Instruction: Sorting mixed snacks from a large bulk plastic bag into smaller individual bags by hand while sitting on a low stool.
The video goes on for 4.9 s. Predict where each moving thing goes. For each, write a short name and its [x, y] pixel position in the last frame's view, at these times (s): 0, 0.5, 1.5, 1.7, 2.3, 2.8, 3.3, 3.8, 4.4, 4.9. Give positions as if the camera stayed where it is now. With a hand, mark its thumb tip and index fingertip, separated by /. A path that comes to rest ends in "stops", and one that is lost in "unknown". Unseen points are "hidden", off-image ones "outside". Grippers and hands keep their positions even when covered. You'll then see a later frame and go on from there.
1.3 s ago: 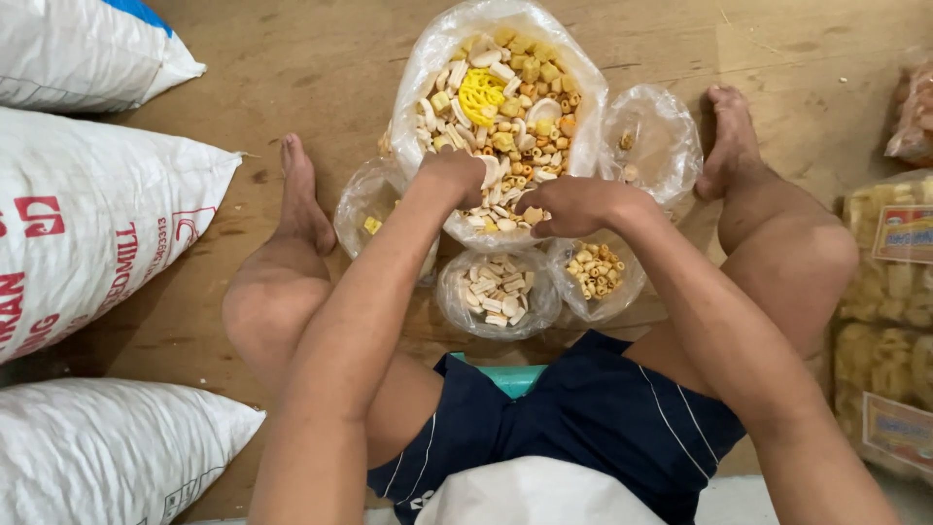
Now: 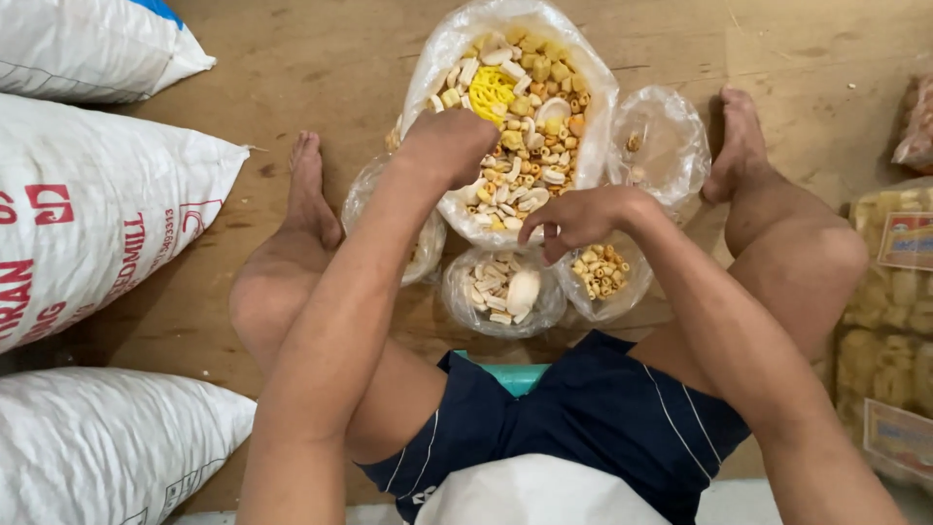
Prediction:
oval white cracker: hidden hidden hidden hidden [519, 278] [513, 308] stops
left hand: [462, 170]/[477, 167] [457, 181]/[463, 170] [481, 207]/[479, 197] [485, 198]/[484, 189] [515, 291]/[510, 282] [453, 230]/[455, 224] [451, 220]/[461, 218] [450, 225]/[457, 218] [470, 212]/[475, 203] [476, 221]/[483, 208]
right hand: [550, 258]/[531, 245] [551, 206]/[541, 190] [526, 193]/[515, 197] [526, 192]/[515, 193] [537, 220]/[534, 222] [519, 219]/[495, 203] [505, 200]/[490, 189] [507, 206]/[502, 191] [525, 198]/[519, 192] [530, 198]/[527, 196]

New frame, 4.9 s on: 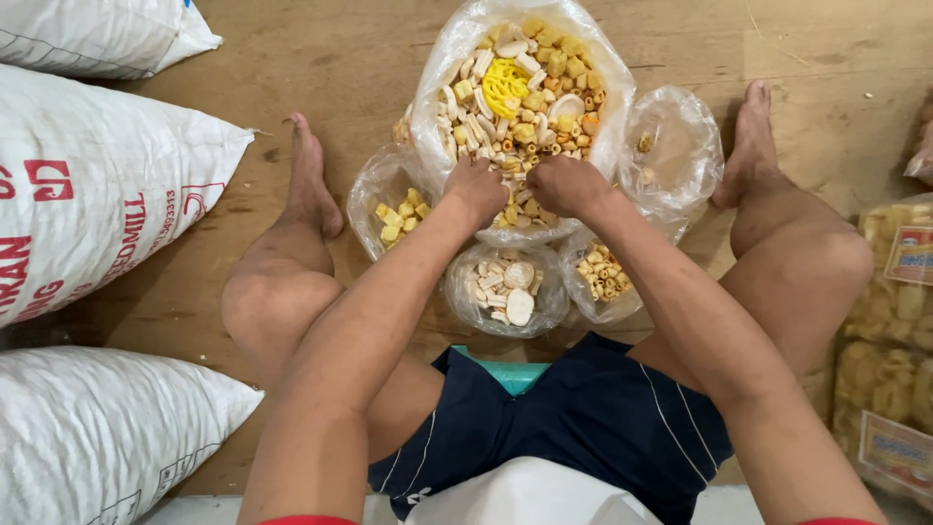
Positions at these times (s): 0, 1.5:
left hand: [484, 216]/[492, 203] [507, 171]/[503, 164]
right hand: [540, 195]/[536, 193] [532, 177]/[531, 163]

